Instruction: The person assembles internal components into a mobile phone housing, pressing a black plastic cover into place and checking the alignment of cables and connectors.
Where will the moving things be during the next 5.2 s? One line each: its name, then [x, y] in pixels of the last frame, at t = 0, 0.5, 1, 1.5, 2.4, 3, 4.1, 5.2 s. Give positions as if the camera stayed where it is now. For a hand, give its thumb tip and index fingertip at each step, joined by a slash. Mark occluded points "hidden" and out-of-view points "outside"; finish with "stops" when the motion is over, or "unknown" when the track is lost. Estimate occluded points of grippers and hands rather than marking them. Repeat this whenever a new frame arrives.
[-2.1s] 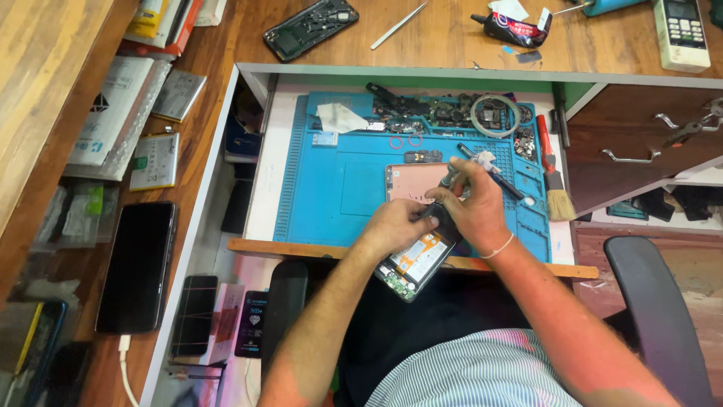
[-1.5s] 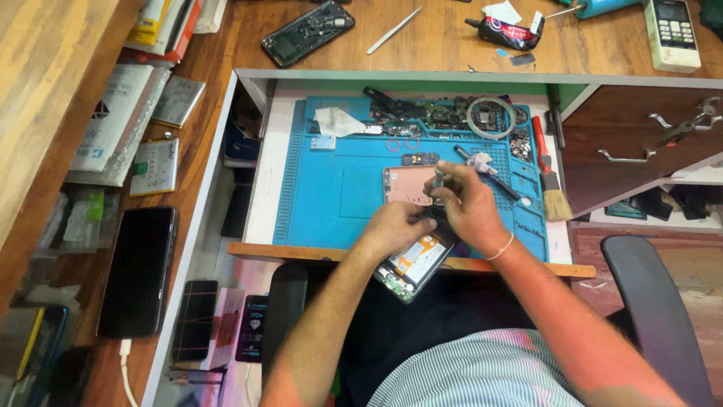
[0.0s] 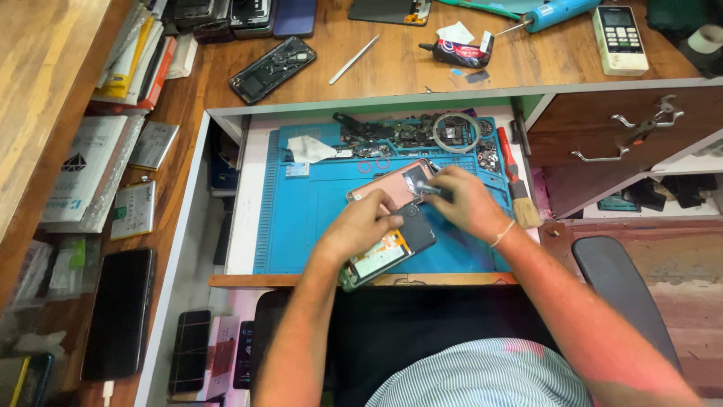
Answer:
opened phone with exposed battery: [387, 248] [413, 235] [410, 239] [403, 241] [397, 233] stops
small precision screwdriver: [434, 191] [472, 162] [483, 163] [457, 164] [464, 176] [461, 200] [459, 203] [458, 206]
left hand: [399, 223]/[389, 210] [434, 219]/[430, 206] [418, 228]/[418, 212] [400, 235]/[398, 227] [395, 256]/[399, 224] [421, 260]/[419, 242] [415, 255]/[415, 240] [410, 257]/[413, 239]
right hand: [425, 203]/[425, 190] [461, 174]/[463, 156] [478, 163]/[482, 155] [449, 174]/[462, 142] [452, 185]/[481, 152] [448, 210]/[471, 175] [447, 213]/[471, 178] [447, 221]/[474, 181]

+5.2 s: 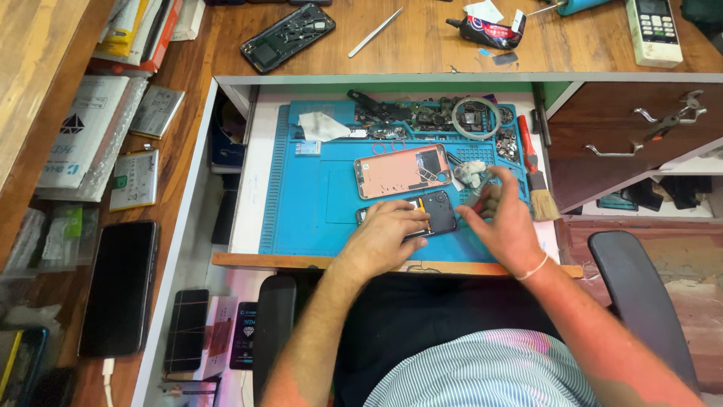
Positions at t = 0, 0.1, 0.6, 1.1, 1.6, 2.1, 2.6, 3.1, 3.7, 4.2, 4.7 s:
small precision screwdriver: [474, 197] [473, 203] [464, 214] [465, 212] [464, 203] [472, 201] [475, 205] [470, 205] [469, 210] [472, 195] [466, 201]
left hand: [423, 247]/[426, 229] [422, 245]/[424, 229] [421, 243]/[423, 227] [422, 243]/[424, 228] [423, 243]/[424, 226] [425, 242]/[427, 225] [425, 244]/[428, 227] [425, 243]/[427, 226] [427, 244]/[428, 228] [577, 323]/[584, 311] [589, 351]/[593, 331]
right hand: [462, 212]/[494, 171] [460, 219]/[489, 180] [464, 223]/[473, 203] [465, 221]/[477, 200] [460, 224]/[473, 203] [460, 218]/[485, 189] [457, 218]/[481, 192] [465, 216]/[478, 194] [460, 221]/[473, 199] [466, 209]/[479, 183] [463, 215]/[470, 192]

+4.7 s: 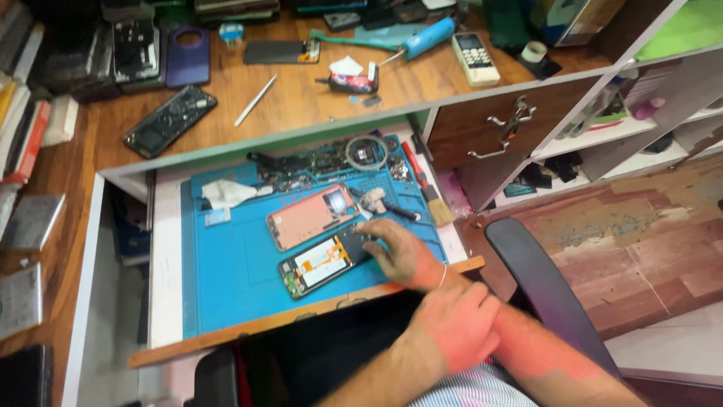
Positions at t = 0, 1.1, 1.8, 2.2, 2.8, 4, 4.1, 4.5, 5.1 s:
small precision screwdriver: [364, 235] [356, 209] [315, 198] [321, 195] [348, 209] [345, 213] [346, 212] [345, 215] [328, 229]
left hand: [491, 335]/[487, 317] [285, 262]/[288, 258] [275, 253]/[274, 251] [275, 253]/[274, 251] [294, 251]/[288, 251] [335, 267]/[330, 249] [336, 267]/[330, 249] [321, 258]/[314, 251] [284, 246]/[279, 245]
right hand: [365, 248]/[364, 226] [353, 237]/[351, 199] [312, 211]/[322, 171] [316, 208]/[328, 168] [339, 223]/[354, 183] [337, 227]/[351, 186] [337, 229]/[351, 187] [337, 232]/[350, 191] [342, 240]/[334, 224]

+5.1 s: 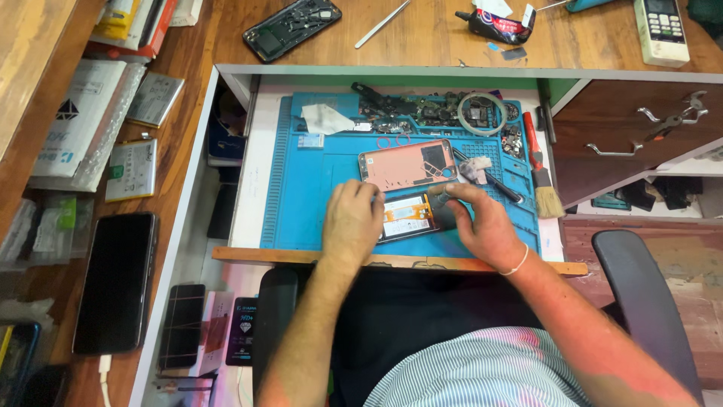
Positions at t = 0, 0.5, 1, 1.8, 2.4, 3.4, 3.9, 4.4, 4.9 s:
small precision screwdriver: [438, 193] [448, 190] [439, 191] [440, 190] [448, 189] [444, 189] [442, 154] [450, 159] [450, 162]
left hand: [383, 196]/[377, 193] [377, 197]/[370, 193] [377, 198]/[370, 195] [366, 200]/[359, 200] stops
right hand: [447, 209]/[451, 190] [438, 201]/[459, 174] [444, 199]/[449, 177] [439, 202]/[450, 180] [443, 199]/[457, 180] [439, 205]/[451, 174] [439, 167]/[464, 120] [442, 169]/[472, 127] [438, 175]/[468, 134]

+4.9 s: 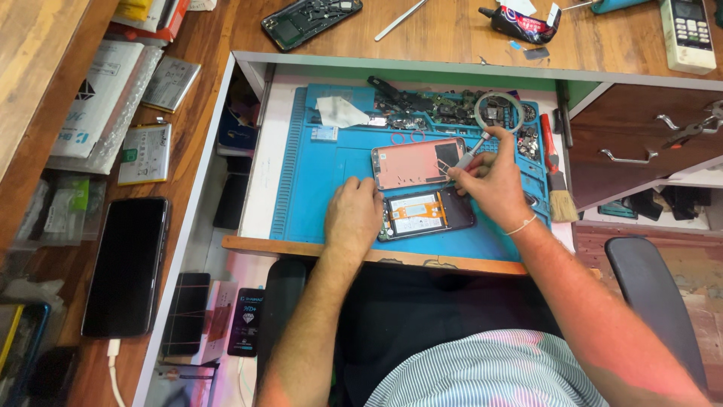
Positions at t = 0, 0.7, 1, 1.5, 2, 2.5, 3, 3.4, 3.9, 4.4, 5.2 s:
small precision screwdriver: [465, 159] [464, 160] [461, 164] [452, 174] [450, 176] [452, 171] [449, 169] [453, 171] [450, 169] [452, 170] [458, 171]
right hand: [453, 173]/[486, 132] [452, 173]/[485, 133] [451, 179]/[483, 134] [446, 191]/[467, 154] [457, 185]/[464, 167] [451, 183]/[460, 160] [445, 179]/[467, 153] [452, 178]/[462, 155] [443, 178]/[467, 150] [442, 181]/[463, 155] [453, 179]/[466, 155]

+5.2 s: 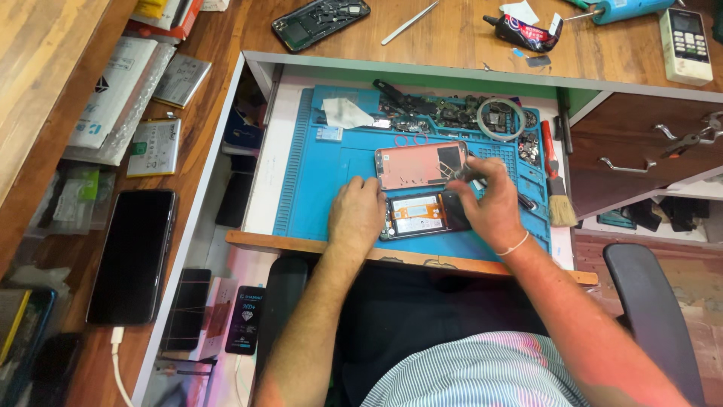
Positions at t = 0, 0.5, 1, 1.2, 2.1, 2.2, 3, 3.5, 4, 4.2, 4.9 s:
small precision screwdriver: [462, 174] [458, 151] [449, 157] [463, 154] [476, 194] [476, 194] [475, 194] [474, 198] [468, 205] [460, 217] [467, 212]
pink phone back cover: [421, 166] [421, 166] [421, 166] [421, 166] [421, 166] [421, 166] [421, 166] [421, 166] [421, 166] [423, 167] [406, 155]
left hand: [384, 196]/[376, 191] [384, 196]/[376, 192] [384, 195]/[376, 190] [384, 196]/[376, 191] [386, 194]/[381, 184] [385, 194]/[380, 184] [385, 195]/[379, 184] [385, 196]/[379, 185] [385, 195]/[380, 184] [384, 195]/[380, 184] [370, 191]/[368, 187]
right hand: [456, 181]/[470, 158] [449, 163]/[482, 121] [442, 170]/[470, 127] [451, 166]/[486, 127] [460, 205]/[493, 166] [460, 205]/[493, 167] [460, 206]/[493, 166] [459, 210]/[495, 170] [452, 220]/[483, 182] [453, 233]/[465, 205] [463, 229]/[480, 204]

